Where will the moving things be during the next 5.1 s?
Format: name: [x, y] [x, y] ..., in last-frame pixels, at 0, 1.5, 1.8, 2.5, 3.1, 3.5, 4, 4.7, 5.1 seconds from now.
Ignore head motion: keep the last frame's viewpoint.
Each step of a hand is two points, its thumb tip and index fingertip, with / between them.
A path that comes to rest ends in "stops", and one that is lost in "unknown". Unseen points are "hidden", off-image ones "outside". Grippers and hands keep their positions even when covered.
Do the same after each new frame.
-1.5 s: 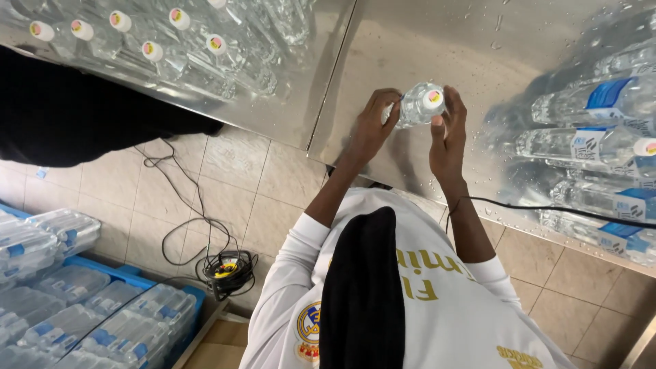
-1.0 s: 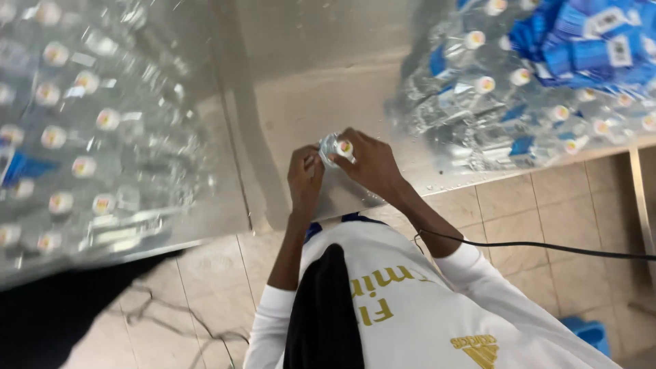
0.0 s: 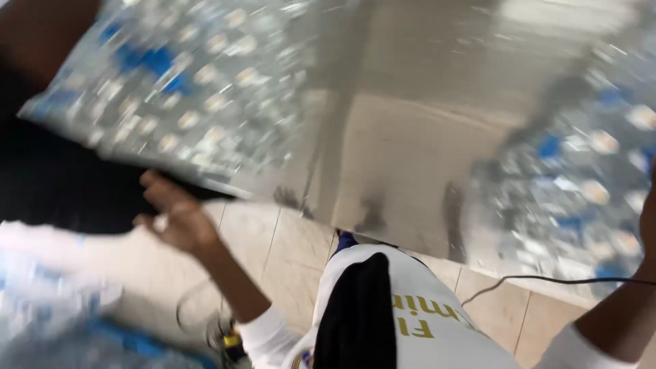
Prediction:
clear water bottle with white cap: hidden [251, 121] [280, 148] [341, 182] [358, 187] stops
blue and white label sleeve: hidden [156, 65] [127, 83] [265, 157] [301, 155] [379, 167] [378, 183] [364, 185] [362, 194]
left hand: [177, 203]/[188, 172] [144, 58]/[152, 59] [140, 95]/[146, 107] [263, 172]/[262, 181] [298, 168]/[297, 153] [370, 171]/[370, 155] [367, 181]/[370, 171] [357, 178]/[377, 180] [339, 148]/[356, 177]

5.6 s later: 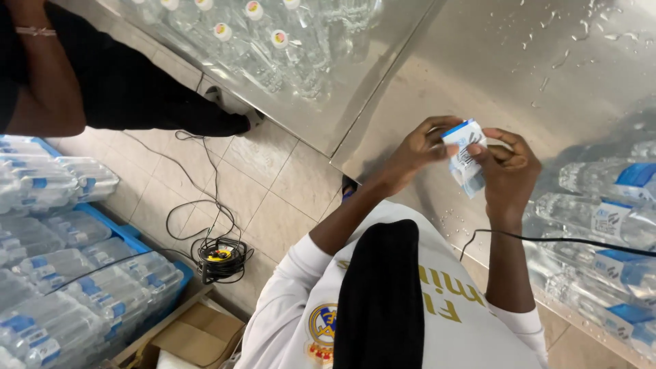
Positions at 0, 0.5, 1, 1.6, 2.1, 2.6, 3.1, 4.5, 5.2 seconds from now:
clear water bottle with white cap: [438, 142] [438, 142] [438, 142] [451, 136] [463, 142] [462, 135] [464, 135] [455, 138] [456, 135]
blue and white label sleeve: [466, 154] [474, 161] [507, 118] [458, 135] [465, 140] [466, 134] [467, 134] [457, 140] [455, 137]
left hand: [455, 150]/[458, 122] [445, 169]/[452, 141] [443, 124]/[445, 105] [448, 127]/[458, 110] [456, 136]/[470, 122] [456, 126]/[461, 114] [458, 131]/[465, 119] [442, 130]/[450, 110] [442, 128]/[453, 114]
right hand: [470, 145]/[486, 133] [482, 157]/[485, 174] [499, 135]/[503, 137] [443, 163]/[450, 151] [476, 142]/[477, 135] [481, 136]/[469, 114] [480, 135]/[468, 113] [470, 146]/[483, 124] [471, 151]/[483, 129]

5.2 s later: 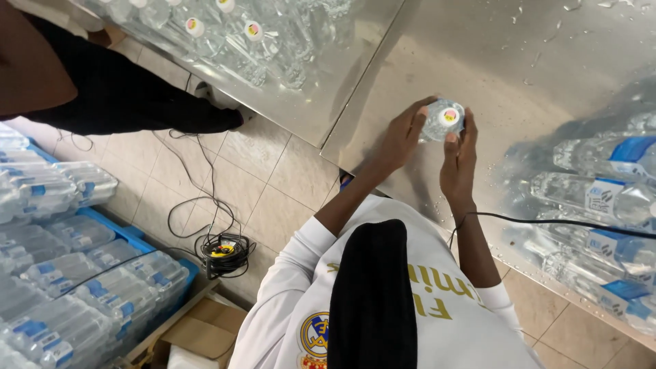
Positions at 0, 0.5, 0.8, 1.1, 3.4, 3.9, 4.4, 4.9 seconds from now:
clear water bottle with white cap: hidden hidden hidden hidden outside outside [386, 54] [425, 123]
blue and white label sleeve: hidden hidden hidden hidden hidden outside outside [335, 36]
left hand: [425, 115]/[437, 99] [424, 119]/[437, 97] [421, 111]/[437, 98] [417, 110]/[431, 99] [305, 161]/[291, 145] outside outside [335, 29]/[330, 25]
right hand: [454, 137]/[467, 113] [443, 141]/[464, 115] [446, 139]/[465, 113] [434, 141]/[467, 114] unknown

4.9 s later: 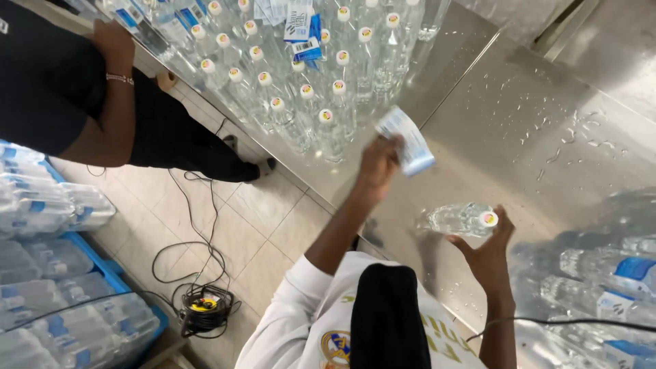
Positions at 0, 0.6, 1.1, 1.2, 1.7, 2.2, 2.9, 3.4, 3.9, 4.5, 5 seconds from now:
blue and white label sleeve: [406, 141] [493, 244] [504, 235] [504, 240] [565, 284] [533, 278] [455, 237] [479, 245] [538, 269] [620, 302] [555, 288]
left hand: [397, 133]/[393, 129] [499, 223]/[496, 198] [509, 203]/[497, 236] [517, 211]/[506, 239] [373, 165]/[406, 162] [340, 184]/[345, 178] [453, 233]/[452, 218] [458, 210]/[464, 207] [202, 186]/[215, 168] [254, 143]/[284, 121] [290, 162]/[303, 154]
right hand: [446, 236]/[497, 210] [519, 196]/[516, 214] [489, 217]/[489, 244] [510, 214]/[500, 241] [583, 287]/[591, 290] [529, 280]/[549, 276] [459, 254]/[466, 239] [480, 247]/[496, 237] [577, 270]/[593, 267] outside/[639, 293] [559, 301]/[556, 324]

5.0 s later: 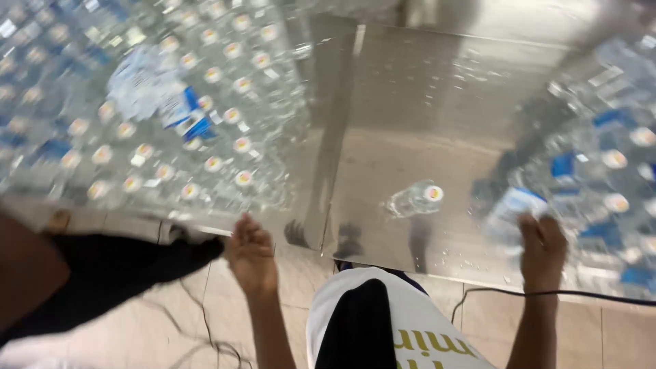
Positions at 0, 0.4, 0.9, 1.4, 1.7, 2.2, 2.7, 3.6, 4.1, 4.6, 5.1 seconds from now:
clear water bottle with white cap: [415, 200] [415, 200] [415, 200] [419, 202] [422, 201] [423, 198] [421, 196] [417, 201] [415, 199] [418, 196] [559, 96]
blue and white label sleeve: [514, 216] [473, 195] [469, 195] [430, 183] [430, 196] [421, 196] [420, 197] [416, 205] [412, 201] [413, 198] [554, 99]
left hand: [231, 239]/[239, 224] [428, 197]/[429, 183] [460, 195]/[464, 186] [427, 176]/[424, 160] [401, 182]/[406, 171] [411, 196]/[417, 178] [415, 205]/[409, 180] [404, 204]/[404, 186] [398, 202]/[400, 197] [394, 194]/[393, 187] [351, 231]/[332, 218]
right hand: [524, 222]/[533, 243] [485, 192]/[485, 194] [489, 188]/[475, 184] [446, 195]/[445, 196] [426, 219]/[423, 214] [449, 198]/[448, 189] [442, 193]/[438, 178] [443, 206]/[436, 190] [420, 210]/[426, 183] [429, 198]/[432, 181] [568, 87]/[583, 78]

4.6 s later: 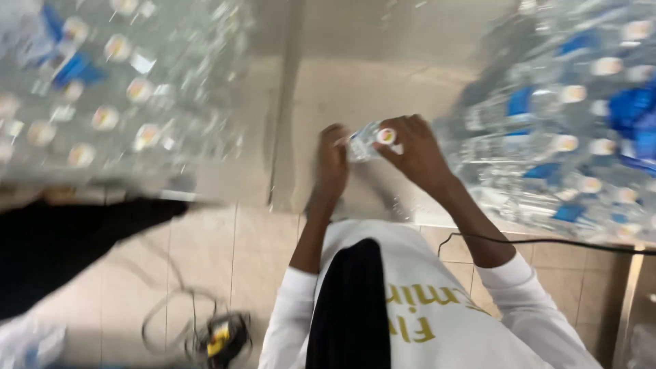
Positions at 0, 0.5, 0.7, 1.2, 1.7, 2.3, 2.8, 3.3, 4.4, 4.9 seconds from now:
clear water bottle with white cap: [369, 141] [537, 14] outside hidden hidden hidden hidden hidden hidden hidden
blue and white label sleeve: [364, 144] [531, 18] outside hidden hidden hidden hidden hidden hidden hidden
clear water bottle with white cap: [184, 141] [184, 141] [184, 141] [184, 141] [184, 141] [223, 141] [363, 162] [397, 163] [394, 157] [389, 149]
blue and white label sleeve: hidden [31, 27] [31, 27] [31, 27] [31, 27] [12, 39] outside outside [264, 208] [155, 240]
left hand: [343, 140]/[342, 131] [297, 182]/[276, 169] [280, 205]/[258, 193] [203, 183]/[185, 167] [96, 73]/[58, 49] [50, 49]/[7, 40] outside [96, 302]/[61, 318] [269, 221]/[287, 240] [176, 252]/[166, 242]
right hand: [380, 144]/[384, 124] [549, 2]/outside outside [315, 60]/[302, 19] [166, 173]/[154, 122] [218, 164]/[219, 125] [359, 179]/[378, 144] [391, 175]/[411, 141] [387, 170]/[405, 137] [382, 163]/[404, 132]

